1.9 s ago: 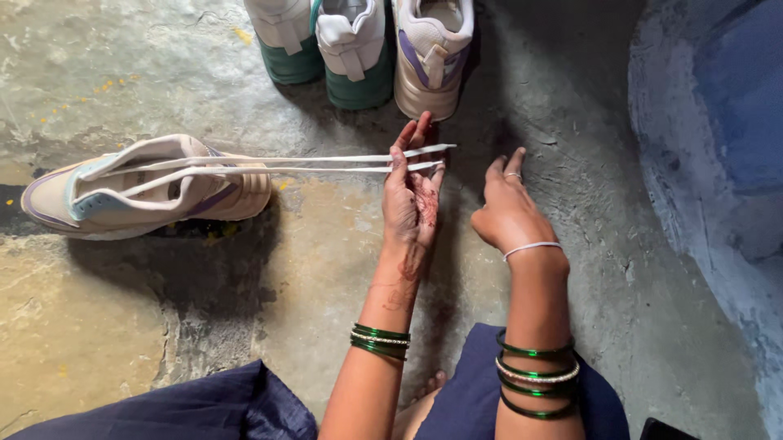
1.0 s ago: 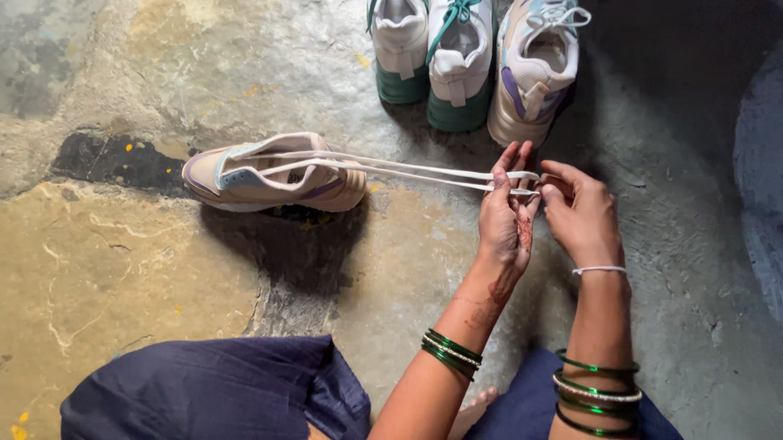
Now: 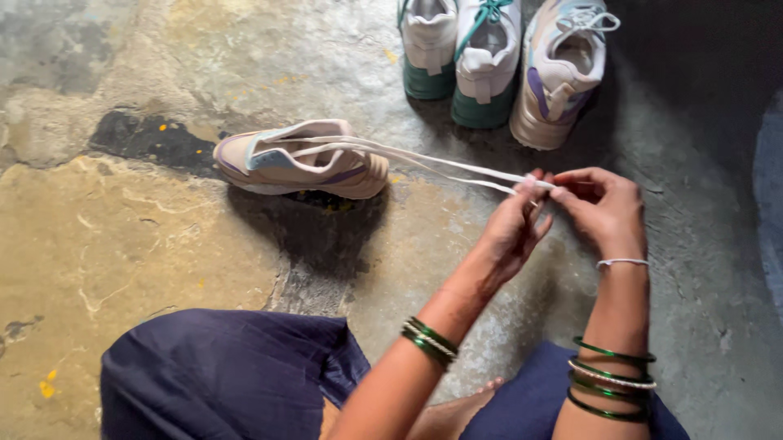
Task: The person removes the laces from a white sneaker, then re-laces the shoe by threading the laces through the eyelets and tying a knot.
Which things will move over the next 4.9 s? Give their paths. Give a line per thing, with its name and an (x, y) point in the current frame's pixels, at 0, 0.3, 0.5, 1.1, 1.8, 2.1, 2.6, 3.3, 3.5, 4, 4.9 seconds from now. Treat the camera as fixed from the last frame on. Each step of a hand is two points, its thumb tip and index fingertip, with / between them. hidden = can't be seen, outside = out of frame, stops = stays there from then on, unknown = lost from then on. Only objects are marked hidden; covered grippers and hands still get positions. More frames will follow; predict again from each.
beige sneaker with purple and blue trim: (301, 161) (301, 161) (301, 161) (308, 166) (307, 161) (291, 153) (291, 153) (291, 153) (291, 153) (308, 164) (329, 162)
white shoelace: (422, 161) (417, 166) (414, 157) (386, 165) (386, 165) (386, 165) (383, 161) (387, 166) (390, 165) (387, 166) (412, 134)
left hand: (536, 182)/(553, 174) (348, 186)/(351, 184) (245, 129)/(244, 127) (262, 143)/(261, 144) (239, 140)/(241, 140) (317, 163)/(309, 156) (338, 157)/(334, 163) (348, 149)/(351, 152) (326, 163)/(340, 149) (281, 206)/(253, 131) (292, 202)/(284, 149)
right hand: (553, 190)/(557, 178) (559, 186)/(565, 172) (561, 172)/(564, 160) (554, 171)/(554, 160) (544, 173)/(543, 161) (531, 176)/(529, 162) (526, 179)/(525, 164) (516, 183)/(513, 169) (493, 189)/(488, 174) (390, 184)/(398, 168) (516, 110)/(515, 139)

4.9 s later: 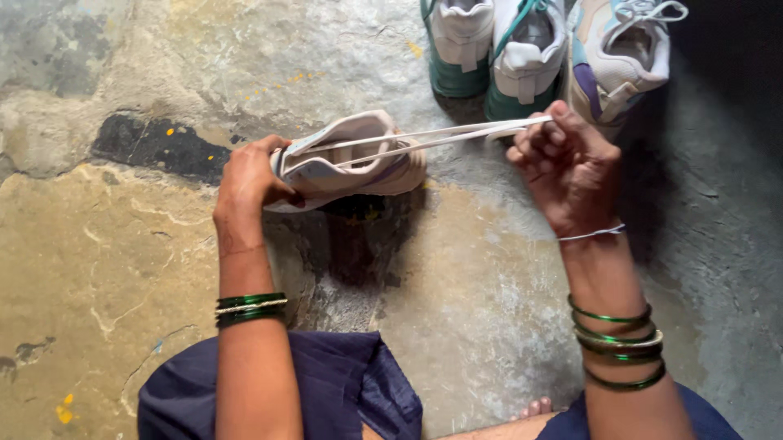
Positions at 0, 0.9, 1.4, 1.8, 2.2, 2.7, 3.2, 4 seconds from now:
beige sneaker with purple and blue trim: (343, 164) (351, 167) (354, 168) (350, 164) (350, 173) (425, 198) stops
white shoelace: (440, 136) (444, 161) (444, 177) (421, 190) (420, 210) (435, 257) (442, 264) (457, 246)
left hand: (298, 203)/(286, 145) (297, 206)/(292, 146) (299, 207)/(292, 144) (311, 210)/(300, 138) (305, 183)/(329, 140) (356, 164)/(378, 133) (416, 240)/(400, 228) (429, 242)/(437, 226)
right hand: (560, 109)/(557, 141) (558, 164)/(571, 188) (593, 193)/(594, 199) (567, 164)/(568, 147) (478, 224)/(479, 215) (445, 215)/(439, 198) (438, 237)/(428, 229) (475, 264)/(439, 236)

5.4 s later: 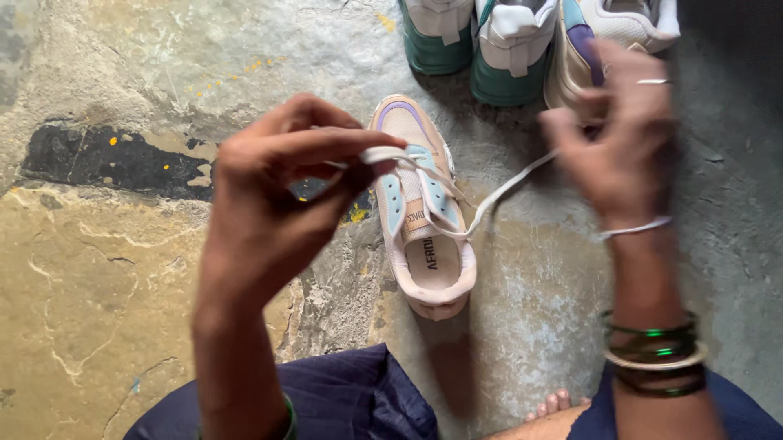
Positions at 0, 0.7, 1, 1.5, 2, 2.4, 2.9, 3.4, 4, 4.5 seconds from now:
beige sneaker with purple and blue trim: (420, 205) (423, 214) (427, 249) (428, 254) (428, 254) (428, 254) (428, 254) (428, 254) (426, 261) (407, 268)
white shoelace: (462, 202) (506, 153) (505, 175) (455, 166) (393, 161) (403, 141) (406, 194) (423, 215) (419, 225) (422, 229)
left hand: (387, 159)/(398, 135) (416, 206)/(393, 151) (424, 226)/(405, 190) (388, 162)/(399, 132) (264, 153)/(251, 139) (311, 120)/(299, 109) (325, 154)/(322, 115) (415, 203)/(417, 194) (398, 220)/(404, 214) (393, 188)/(389, 178)
right hand: (555, 114)/(586, 50) (551, 122)/(549, 142) (526, 148)/(516, 130) (502, 194)/(479, 151) (515, 164)/(511, 167) (507, 149)/(497, 138) (441, 200)/(428, 184) (432, 211)/(431, 189) (427, 239)/(428, 204) (433, 230)/(421, 196)

